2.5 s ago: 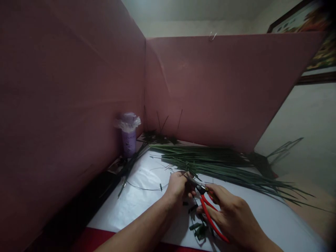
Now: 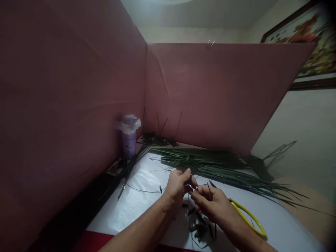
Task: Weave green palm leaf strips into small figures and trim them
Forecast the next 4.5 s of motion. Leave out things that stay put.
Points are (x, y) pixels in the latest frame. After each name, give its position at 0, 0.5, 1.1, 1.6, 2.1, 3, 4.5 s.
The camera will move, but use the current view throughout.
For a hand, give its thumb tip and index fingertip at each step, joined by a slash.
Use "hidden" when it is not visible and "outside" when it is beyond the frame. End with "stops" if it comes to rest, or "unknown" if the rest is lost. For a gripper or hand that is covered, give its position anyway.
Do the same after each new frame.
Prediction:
woven palm leaf figure: (187, 165) (191, 167) (198, 171) (201, 174) (189, 167) (203, 181) (205, 181)
thin palm leaf strip: (210, 196) (221, 215) (224, 224) (223, 230) (213, 225) (226, 224) (225, 225)
left hand: (194, 169)/(193, 178) (196, 170)/(197, 177) (203, 176)/(207, 187) (206, 179)/(209, 189) (192, 172)/(194, 177) (208, 189)/(208, 196) (208, 190)/(210, 193)
right hand: (189, 192)/(196, 202) (206, 189)/(211, 207) (216, 181)/(198, 200) (217, 185)/(201, 198) (200, 194)/(206, 206) (212, 187)/(213, 195) (211, 187)/(212, 192)

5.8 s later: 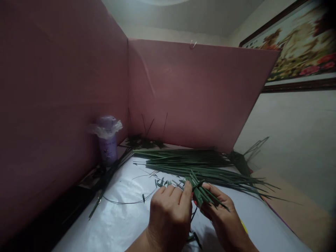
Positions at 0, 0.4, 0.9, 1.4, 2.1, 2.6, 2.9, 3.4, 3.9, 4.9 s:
woven palm leaf figure: (200, 190) (194, 186) (188, 184) (190, 188) (191, 186) (191, 187) (192, 187) (193, 187) stops
thin palm leaf strip: (194, 213) (195, 225) (204, 224) (213, 229) (216, 229) (214, 227) (211, 227) (210, 225) (219, 226) (218, 228)
left hand: (187, 193)/(192, 182) (188, 196)/(194, 201) (188, 188)/(190, 197) (193, 192)/(194, 204) (196, 193)/(194, 204) (198, 193)/(196, 204) (196, 194)/(195, 206) (195, 197)/(198, 206) (198, 199)/(204, 207) (198, 199)/(203, 207)
right hand: (199, 195)/(198, 195) (193, 193)/(193, 198) (198, 195)/(195, 191) (203, 192)/(202, 191) (199, 199)/(198, 201) (201, 199)/(197, 197) (201, 201)/(197, 196) (200, 203)/(195, 197) (204, 202)/(201, 201) (203, 202)/(200, 199)

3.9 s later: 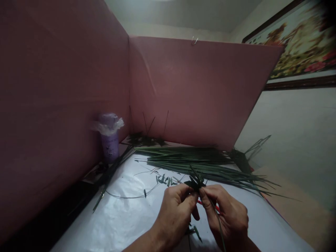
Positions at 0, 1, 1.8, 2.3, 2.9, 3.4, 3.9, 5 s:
woven palm leaf figure: (196, 182) (195, 182) (195, 183) (197, 184) (207, 194) (207, 194) (202, 190) (164, 168)
thin palm leaf strip: (218, 218) (216, 220) (215, 221) (218, 220) (224, 224) (226, 223) (228, 221) (212, 232)
thin palm leaf strip: (189, 242) (189, 242) (189, 242) (189, 242) hidden hidden hidden (163, 243)
left hand: (197, 194)/(203, 201) (198, 193)/(203, 201) (196, 192)/(201, 199) (195, 195)/(201, 205) (197, 204)/(201, 191) (193, 199)/(198, 186) (191, 197)/(194, 182) (167, 172)/(168, 176)
right hand: (204, 196)/(200, 195) (202, 196)/(200, 194) (201, 198)/(199, 197) (202, 197)/(201, 196) (211, 204)/(210, 196) unknown

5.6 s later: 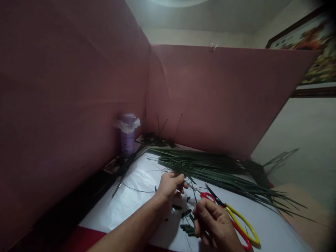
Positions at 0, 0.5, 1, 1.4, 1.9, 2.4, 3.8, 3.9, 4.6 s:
woven palm leaf figure: (181, 169) (178, 169) (183, 169) (185, 169) (186, 169) (187, 170) (195, 182) stops
thin palm leaf strip: (196, 200) (220, 192) (197, 199) (199, 200) (199, 200) (199, 199) (207, 215) stops
left hand: (186, 174)/(185, 179) (182, 173)/(181, 178) (188, 175)/(185, 181) (189, 175)/(187, 183) (189, 176)/(187, 184) (190, 177)/(188, 183) (200, 187)/(196, 195) (200, 187)/(197, 195) (203, 188)/(198, 196)
right hand: (196, 201)/(196, 216) (219, 198)/(214, 212) (195, 203)/(199, 221) (196, 202)/(201, 222) (196, 201)/(202, 221) (197, 201)/(202, 221) (201, 194)/(202, 210) stops

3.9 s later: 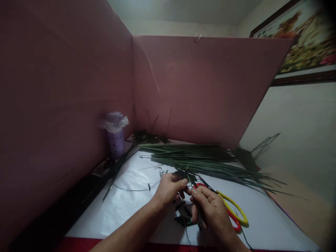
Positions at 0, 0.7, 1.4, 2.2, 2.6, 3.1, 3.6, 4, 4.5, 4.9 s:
woven palm leaf figure: (186, 174) (187, 175) (186, 175) (187, 175) (188, 174) (203, 183) (204, 183) (204, 183) (201, 180) (205, 171)
thin palm leaf strip: (198, 206) (199, 207) (199, 208) (200, 209) (197, 205) (204, 195) (211, 186) (217, 179) (211, 174) (191, 185)
left hand: (190, 180)/(188, 188) (193, 181)/(189, 189) (192, 181)/(189, 190) (193, 180)/(190, 187) (186, 180)/(187, 187) (192, 185)/(196, 175) (194, 186)/(198, 176) (193, 186)/(198, 176) (190, 181)/(194, 174) (198, 192)/(195, 165)
right hand: (191, 187)/(193, 201) (192, 187)/(195, 202) (192, 188)/(195, 204) (195, 187)/(196, 202) (193, 185)/(192, 196) (202, 188)/(203, 198) (207, 187)/(207, 194) (210, 186)/(209, 198) (202, 189)/(204, 187) (204, 175)/(205, 176)

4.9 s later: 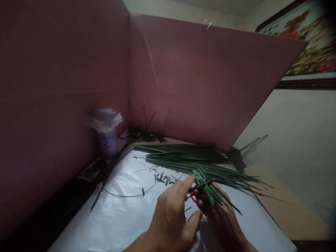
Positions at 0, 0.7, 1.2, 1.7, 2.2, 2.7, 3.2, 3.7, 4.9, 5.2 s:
woven palm leaf figure: (206, 185) (197, 192) (198, 190) (196, 192) (190, 188) (188, 190) (184, 188) stops
thin palm leaf strip: (190, 198) (187, 213) (187, 215) (191, 218) (178, 207) (188, 190) (227, 136) (228, 134) (225, 127) (215, 129)
left hand: (197, 208)/(196, 178) (196, 197)/(194, 198) (196, 191)/(195, 192) (194, 192)/(191, 193) (188, 187)/(184, 187) (184, 191)/(182, 191) (181, 190)/(180, 190) (182, 190)/(181, 188) (185, 185)/(182, 183) (186, 187)/(183, 182)
right hand: (205, 188)/(204, 188) (192, 198)/(198, 207) (195, 198)/(197, 203) (199, 199)/(202, 193) (218, 186)/(218, 181) (200, 172)/(201, 176) (242, 119)/(237, 123) (190, 172)/(191, 181) (187, 174)/(190, 181) (185, 175)/(192, 185)

